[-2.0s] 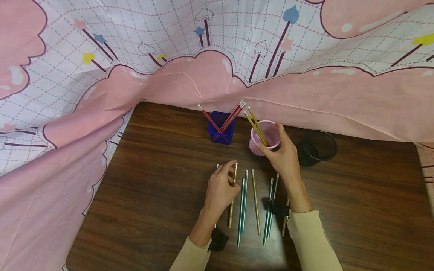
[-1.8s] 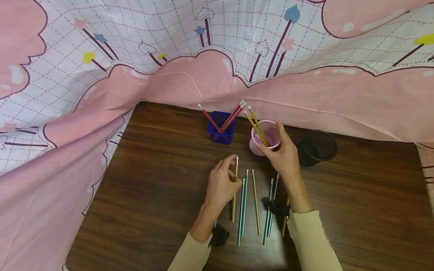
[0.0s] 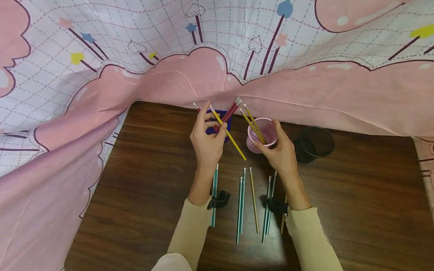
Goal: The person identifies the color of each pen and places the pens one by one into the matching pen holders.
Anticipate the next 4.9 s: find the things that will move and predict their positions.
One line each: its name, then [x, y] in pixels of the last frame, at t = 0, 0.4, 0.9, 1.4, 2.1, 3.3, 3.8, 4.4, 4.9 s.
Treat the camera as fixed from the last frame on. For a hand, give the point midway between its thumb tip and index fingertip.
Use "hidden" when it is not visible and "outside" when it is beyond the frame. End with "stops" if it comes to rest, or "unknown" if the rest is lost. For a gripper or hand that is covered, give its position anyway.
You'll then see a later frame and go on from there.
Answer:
yellow pencil: [229, 133] [226, 125] [229, 114] [252, 126] [252, 126] hidden hidden hidden hidden
left hand: [221, 114] [216, 108] [220, 97] [238, 102] [244, 123] [259, 127] [265, 131] stops
right hand: [264, 131] [264, 131] [264, 131] [263, 132] [268, 131] [275, 152] [268, 162] [257, 175] [257, 184]

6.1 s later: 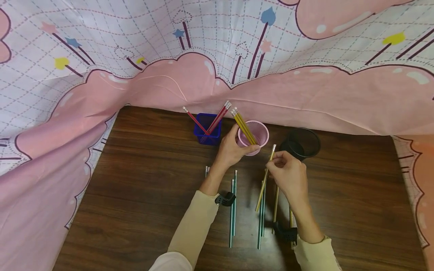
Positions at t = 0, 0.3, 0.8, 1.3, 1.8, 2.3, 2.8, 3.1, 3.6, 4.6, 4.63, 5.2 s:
yellow pencil: [265, 178] [273, 159] [283, 146] [283, 126] [280, 118] [273, 121] [261, 126] stops
right hand: [273, 160] [284, 145] [296, 131] [296, 113] [293, 105] [283, 109] [290, 113] [293, 126] [291, 140] [291, 170] [290, 171] [286, 177]

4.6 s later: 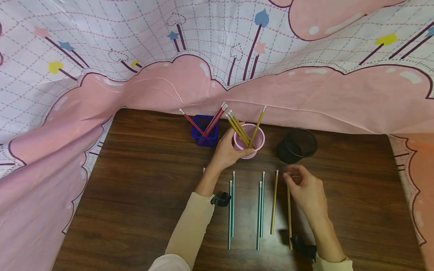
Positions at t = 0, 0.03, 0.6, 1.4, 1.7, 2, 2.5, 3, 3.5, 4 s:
yellow pencil: [274, 202] [274, 202] [274, 202] [273, 202] [276, 202] [275, 197] [276, 185] [275, 162] [280, 150] [283, 137]
right hand: [288, 170] [287, 171] [284, 177] [280, 183] [280, 185] [281, 177] [284, 167] [285, 146] [292, 134] [297, 123]

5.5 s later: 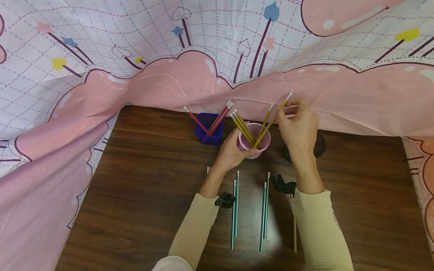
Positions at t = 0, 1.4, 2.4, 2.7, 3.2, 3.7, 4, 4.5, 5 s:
yellow pencil: [273, 121] [270, 133] stops
yellow pencil: [295, 225] [295, 225] [295, 225] [295, 225] [295, 225] [298, 217] [299, 216] [300, 209] [298, 199]
right hand: [286, 107] [310, 143] [315, 171] [311, 177] [299, 190] [297, 195] [300, 197] [298, 188] [298, 179]

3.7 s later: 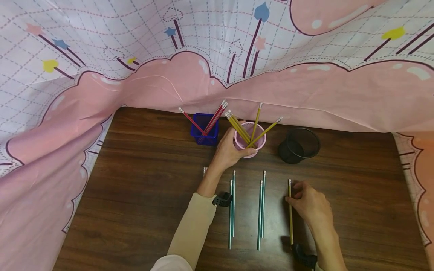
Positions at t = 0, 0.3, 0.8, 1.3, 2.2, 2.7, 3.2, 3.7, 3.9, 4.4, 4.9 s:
yellow pencil: [291, 214] [292, 214] [292, 207] [289, 197] [284, 170] [285, 145] [283, 136] [275, 123] [275, 122] [271, 118] [267, 121]
right hand: [293, 193] [296, 195] [294, 187] [293, 177] [293, 154] [294, 129] [292, 120] [283, 107] [284, 106] [281, 103] [277, 108]

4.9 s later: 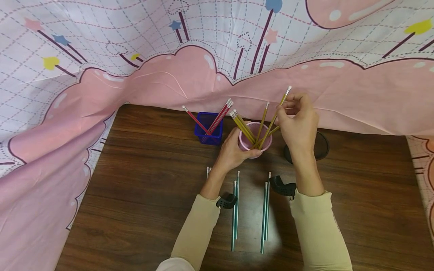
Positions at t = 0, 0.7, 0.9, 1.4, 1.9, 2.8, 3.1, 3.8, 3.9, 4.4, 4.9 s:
yellow pencil: [275, 118] [261, 119] stops
left hand: [257, 137] [258, 135] [258, 134] [258, 133] [253, 133] [239, 143] [228, 148] [211, 156] [210, 158] [205, 166] [205, 171]
right hand: [285, 104] [290, 103] [293, 105] [308, 111] [321, 120] [326, 128] [322, 131] [322, 135] [320, 136] [317, 139] [317, 140]

